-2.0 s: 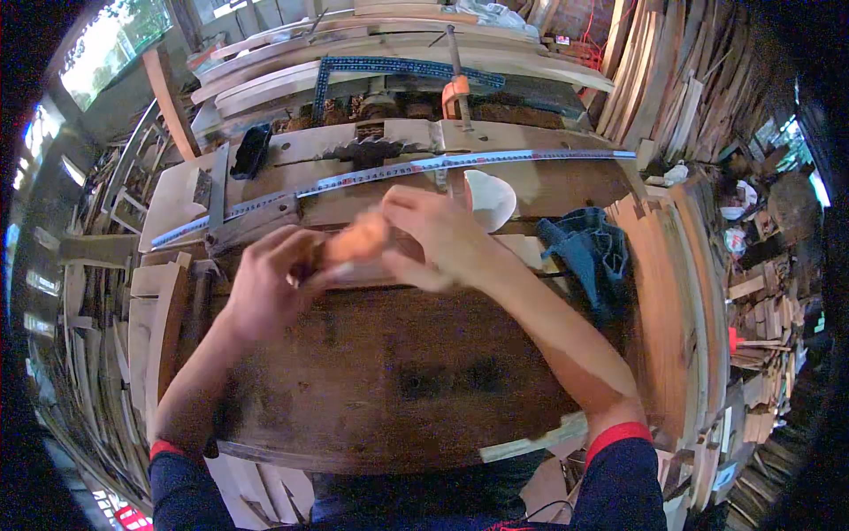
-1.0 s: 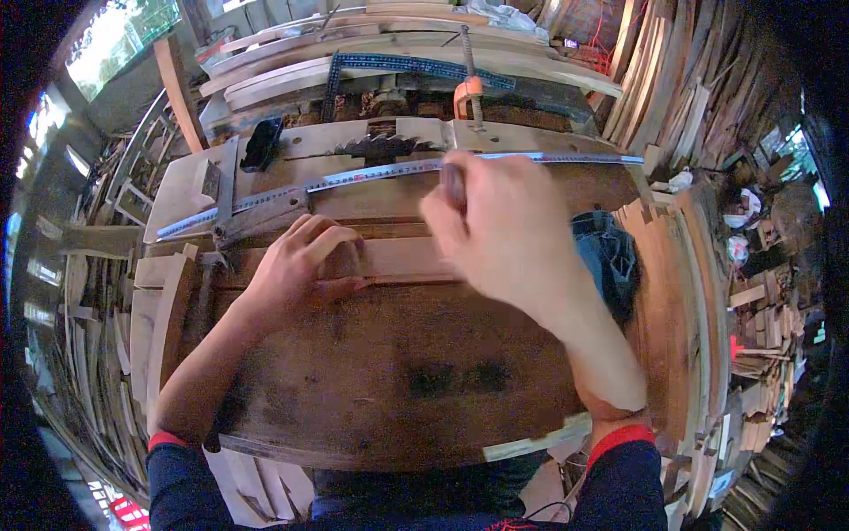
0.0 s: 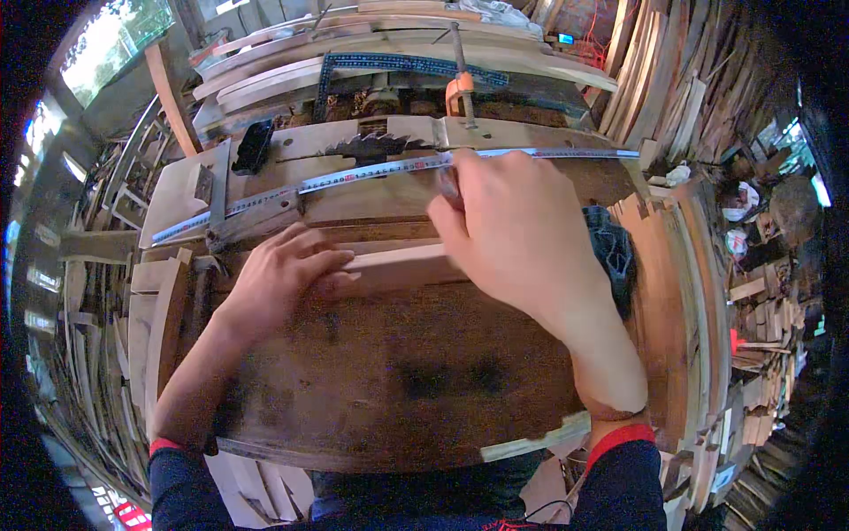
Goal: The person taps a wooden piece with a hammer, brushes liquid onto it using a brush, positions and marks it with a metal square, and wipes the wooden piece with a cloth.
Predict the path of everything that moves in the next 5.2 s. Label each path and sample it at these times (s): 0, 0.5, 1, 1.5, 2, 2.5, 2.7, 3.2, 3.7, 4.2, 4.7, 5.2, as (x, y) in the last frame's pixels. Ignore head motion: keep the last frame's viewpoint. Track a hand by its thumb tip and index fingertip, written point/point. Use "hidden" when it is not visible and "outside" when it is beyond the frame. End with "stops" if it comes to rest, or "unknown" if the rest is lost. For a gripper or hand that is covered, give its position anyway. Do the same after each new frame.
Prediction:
paintbrush with orange wooden handle: (455, 196) (442, 193) (405, 221) (347, 256) (312, 239) (311, 234) (299, 244) (302, 234) (316, 240) (314, 239) (339, 243) (506, 218)
small stack of wooden slats: (409, 263) (401, 255) (395, 256) (404, 254) (404, 253) (399, 255) (398, 254) (399, 255) (395, 255) (382, 266) (389, 265) (394, 264)
left hand: (345, 281)/(342, 256) (343, 277)/(340, 240) (342, 283)/(343, 237) (348, 299)/(343, 232) (306, 259)/(293, 244) (312, 248)/(301, 235) (330, 251)/(333, 229) (330, 247)/(325, 235) (318, 255)/(308, 243) (330, 255)/(316, 243) (350, 278)/(344, 239) (360, 302)/(365, 238)
right hand: (441, 198)/(461, 191) (425, 203)/(455, 181) (402, 227)/(428, 209) (364, 264)/(390, 234) (406, 271)/(406, 218) (411, 259)/(412, 226) (412, 262)/(412, 228) (410, 262)/(411, 227) (408, 263)/(410, 224) (406, 258)/(415, 247) (387, 276)/(390, 228) (490, 201)/(506, 193)

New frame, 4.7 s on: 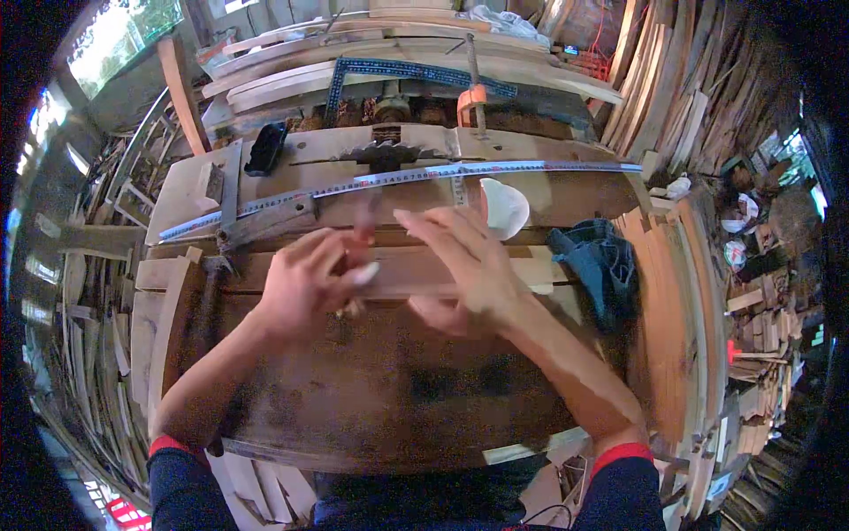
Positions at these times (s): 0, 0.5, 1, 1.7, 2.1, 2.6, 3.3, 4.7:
paintbrush with orange wooden handle: (358, 248) (521, 229) (530, 233) (455, 250) (463, 240) (439, 266) (492, 234) (470, 248)
left hand: (368, 283)/(363, 245) (376, 307)/(384, 245) (378, 309)/(376, 262) (380, 311)/(374, 266) (382, 308)/(373, 263) (379, 308)/(376, 260) (371, 302)/(385, 253) (365, 278)/(353, 261)
right hand: (408, 283)/(413, 236) (507, 213)/(521, 206) (508, 217)/(526, 201) (442, 244)/(455, 236) (448, 247)/(472, 231) (413, 270)/(434, 246) (470, 221)/(491, 221) (438, 247)/(459, 231)

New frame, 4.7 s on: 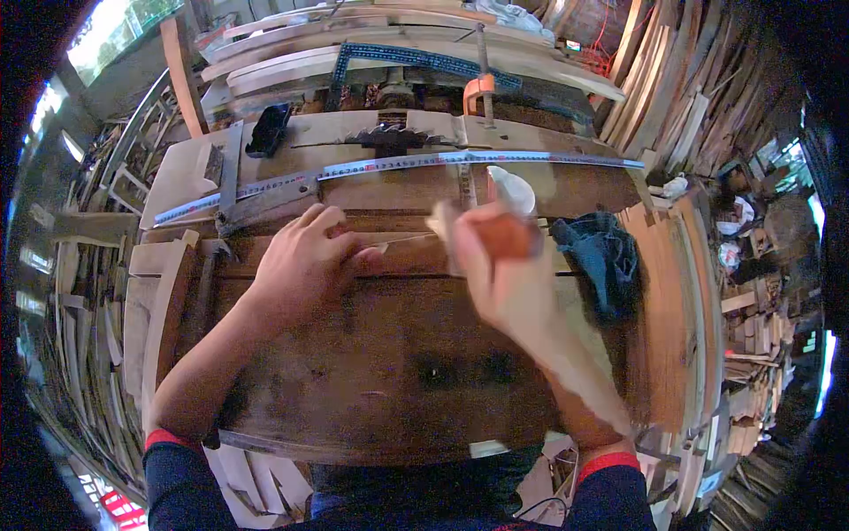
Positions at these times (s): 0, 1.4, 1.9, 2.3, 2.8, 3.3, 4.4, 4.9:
paintbrush with orange wooden handle: (483, 234) (290, 226) (314, 228) (327, 231) (335, 222) (333, 231) (454, 244) (491, 237)
left hand: (372, 263)/(359, 245) (295, 217)/(286, 213) (322, 219)/(318, 208) (354, 242)/(337, 227) (328, 222)/(322, 195) (338, 246)/(311, 227) (385, 284)/(396, 214) (373, 274)/(369, 226)
right hand: (451, 231)/(471, 217) (452, 257)/(464, 214) (454, 280)/(463, 251) (456, 279)/(465, 248) (449, 281)/(465, 254) (457, 277)/(471, 252) (483, 226)/(477, 228) (518, 202)/(516, 196)

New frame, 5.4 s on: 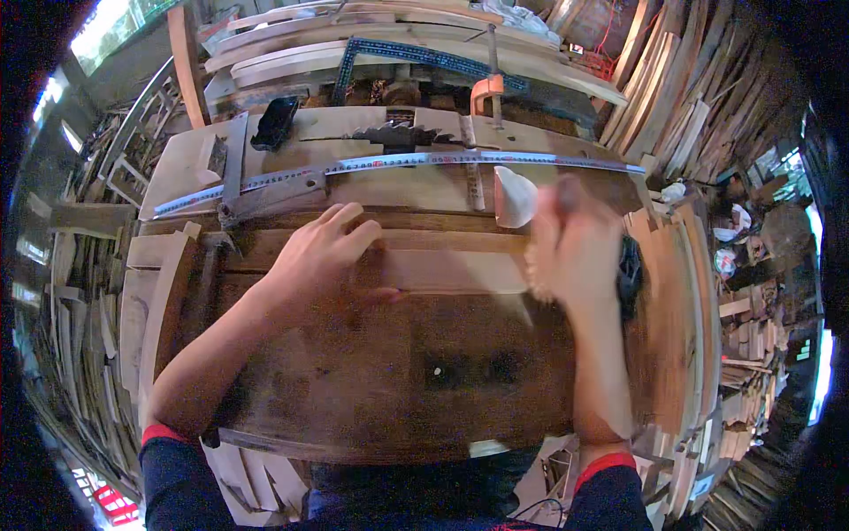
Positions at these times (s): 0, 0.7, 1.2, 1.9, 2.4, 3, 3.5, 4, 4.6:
paintbrush with orange wooden handle: (553, 236) (555, 241) (563, 238) (536, 235) (511, 237) (473, 254) (481, 282) (472, 271) (468, 266)
right hand: (535, 196)/(548, 189) (571, 179)/(567, 196) (590, 163)/(576, 198) (566, 178)/(561, 196) (547, 182)/(541, 195) (490, 217)/(492, 228) (474, 265)/(481, 266) (452, 253)/(467, 248) (463, 245)/(477, 257)

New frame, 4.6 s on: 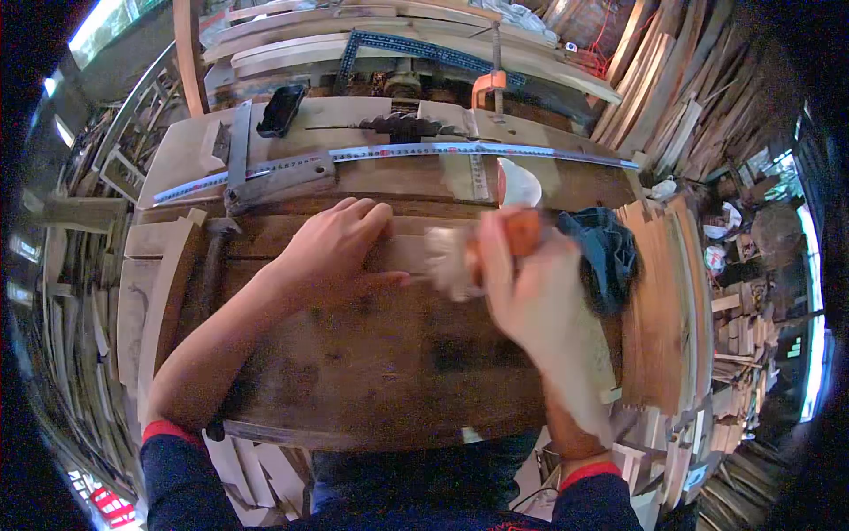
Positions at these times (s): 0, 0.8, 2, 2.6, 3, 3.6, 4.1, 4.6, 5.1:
paintbrush with orange wooden handle: (483, 247) (460, 236) (358, 219) (373, 215) (368, 214) (378, 218) (488, 233) (499, 232) (518, 232)
small stack of wooden slats: (427, 248) (427, 248) (432, 250) (436, 249) (440, 244) (440, 243) (450, 242) (440, 243) (443, 243)
left hand: (405, 279)/(374, 228) (401, 283)/(401, 207) (374, 228)/(364, 195) (395, 223)/(370, 200) (392, 222)/(368, 203) (397, 226)/(370, 208) (437, 281)/(456, 220) (412, 272)/(419, 218) (407, 266)/(426, 216)
right hand: (479, 226)/(490, 239) (451, 247)/(484, 218) (455, 282)/(463, 235) (472, 270)/(482, 240) (467, 262)/(485, 234) (469, 247)/(481, 228) (490, 218)/(493, 194) (490, 223)/(488, 210) (504, 227)/(503, 219)

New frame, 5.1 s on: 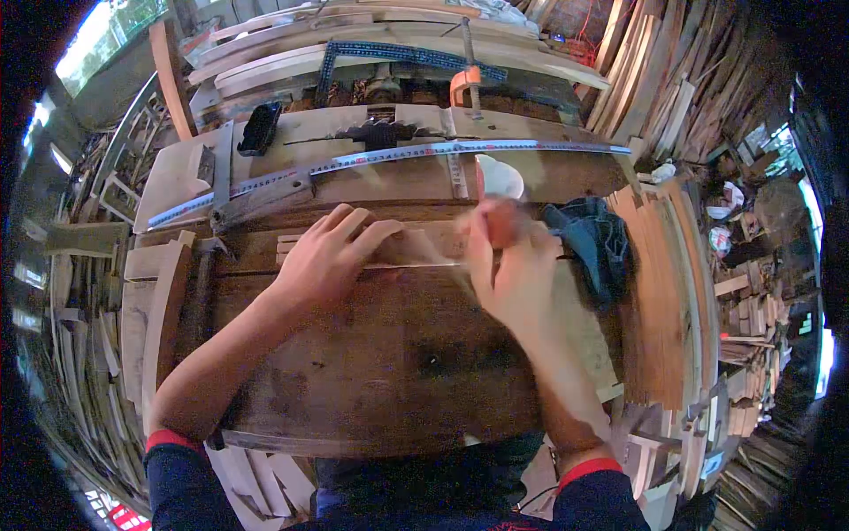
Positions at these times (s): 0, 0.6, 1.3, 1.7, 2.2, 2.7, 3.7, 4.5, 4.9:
paintbrush with orange wooden handle: (488, 231) (479, 239) (484, 238) (449, 258) (456, 253) (425, 269) (305, 230) (324, 226) (307, 245)
small stack of wooden slats: (418, 247) (418, 246) (415, 247) (409, 247) (409, 243) (409, 245) (410, 250) (405, 247) (404, 257)
left hand: (385, 273)/(398, 222) (388, 275)/(395, 224) (382, 266)/(393, 224) (381, 256)/(386, 222) (385, 277)/(375, 222) (385, 297)/(396, 207) (324, 219)/(297, 211) (329, 201)/(323, 196) (320, 236)/(322, 198)
right hand: (473, 226)/(471, 218) (458, 232)/(459, 225) (465, 239)/(473, 231) (427, 266)/(437, 231) (433, 253)/(443, 232) (399, 282)/(399, 264) (435, 271)/(449, 225) (428, 263)/(443, 226) (426, 288)/(432, 251)

